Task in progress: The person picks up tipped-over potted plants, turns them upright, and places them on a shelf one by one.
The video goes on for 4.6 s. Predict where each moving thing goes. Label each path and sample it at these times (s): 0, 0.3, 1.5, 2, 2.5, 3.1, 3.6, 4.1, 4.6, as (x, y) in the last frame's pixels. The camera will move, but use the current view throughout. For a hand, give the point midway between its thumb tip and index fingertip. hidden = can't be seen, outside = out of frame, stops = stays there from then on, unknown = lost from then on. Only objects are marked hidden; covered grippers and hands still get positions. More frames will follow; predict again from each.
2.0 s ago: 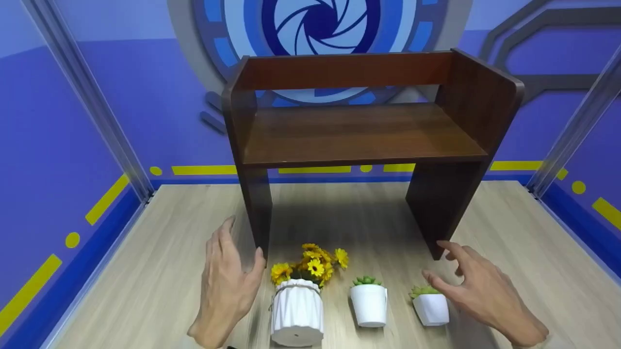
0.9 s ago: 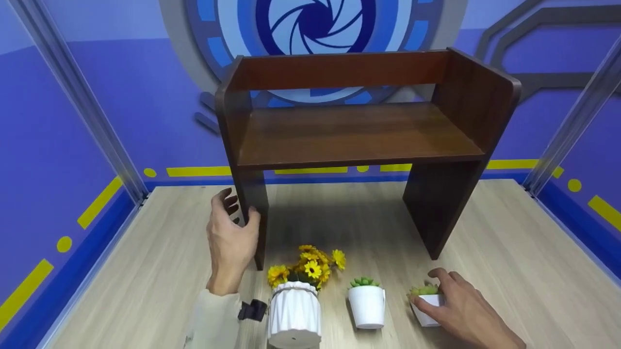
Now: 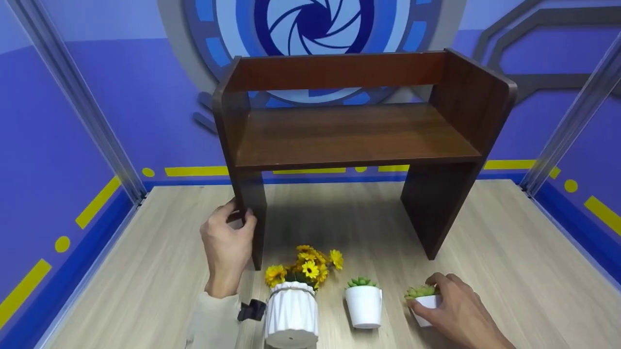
yellow-green succulent in square white pot: (422, 305) (425, 304) (425, 282) (424, 273) (426, 264) (430, 250) (431, 240) (431, 230) (433, 218)
right hand: (420, 297) (422, 296) (421, 280) (421, 273) (423, 264) (428, 250) (430, 242) (430, 232) (430, 219)

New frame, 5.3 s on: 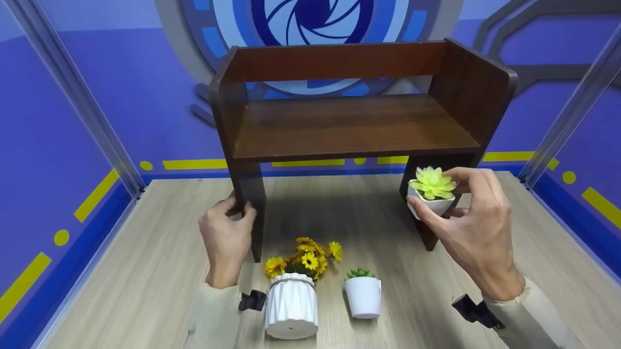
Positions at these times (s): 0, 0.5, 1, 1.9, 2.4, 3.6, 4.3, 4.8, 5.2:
yellow-green succulent in square white pot: (432, 192) (433, 179) (435, 166) (436, 137) (432, 123) (421, 102) (416, 100) stops
right hand: (431, 192) (433, 178) (435, 164) (437, 136) (433, 120) (421, 101) (416, 100) (411, 101) (418, 99)

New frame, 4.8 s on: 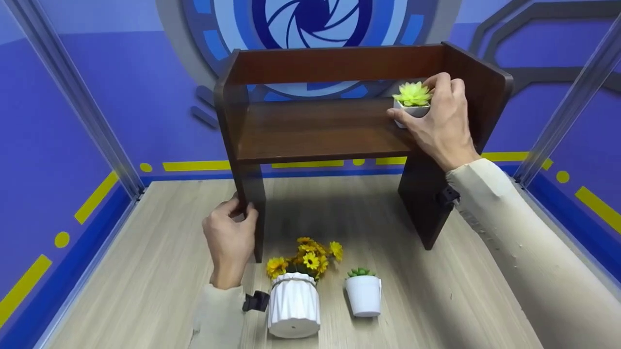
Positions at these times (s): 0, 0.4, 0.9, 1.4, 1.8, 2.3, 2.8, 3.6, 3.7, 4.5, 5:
right hand: (410, 102) (416, 101) (419, 115) (420, 136) (418, 158) (411, 186) (400, 214) (382, 249) (379, 253) (362, 277) (360, 284)

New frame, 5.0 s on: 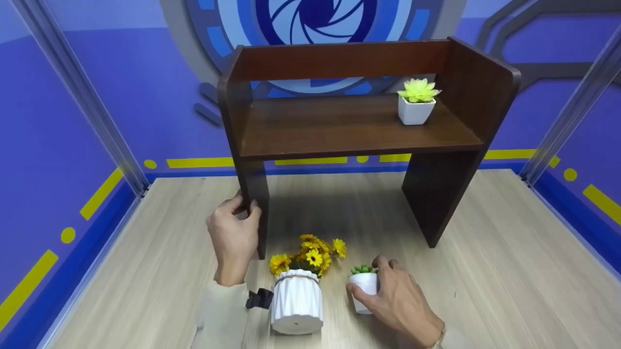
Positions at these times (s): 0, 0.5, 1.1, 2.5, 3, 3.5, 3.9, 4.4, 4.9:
green succulent in round white pot: (365, 289) (365, 290) (366, 284) (373, 255) (374, 245) (375, 233) (375, 226) (380, 214) (381, 203)
right hand: (363, 282) (363, 284) (365, 278) (373, 255) (374, 246) (375, 235) (374, 228) (378, 217) (379, 207)

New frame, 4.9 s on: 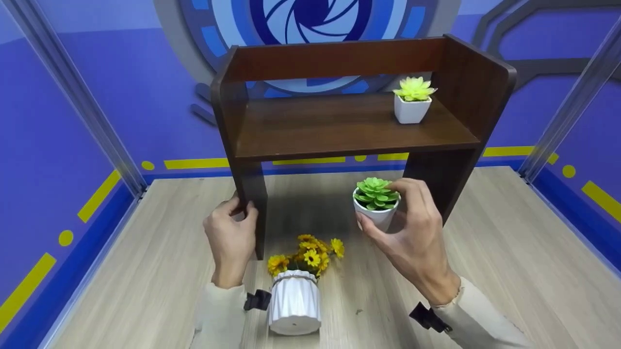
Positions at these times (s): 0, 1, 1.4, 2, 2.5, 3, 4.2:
green succulent in round white pot: (376, 204) (377, 185) (375, 176) (378, 158) (377, 145) (374, 133) (368, 113)
right hand: (375, 207) (375, 188) (376, 177) (379, 159) (378, 143) (374, 131) (368, 110)

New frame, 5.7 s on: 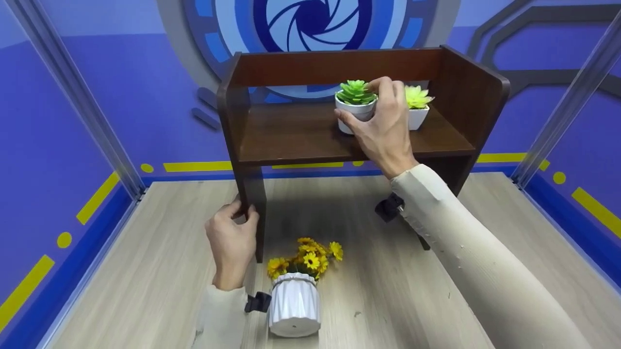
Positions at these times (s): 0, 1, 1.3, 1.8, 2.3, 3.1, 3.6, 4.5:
right hand: (355, 104) (355, 104) (359, 105) (374, 122) (404, 138) (463, 161) (464, 171) (457, 176)

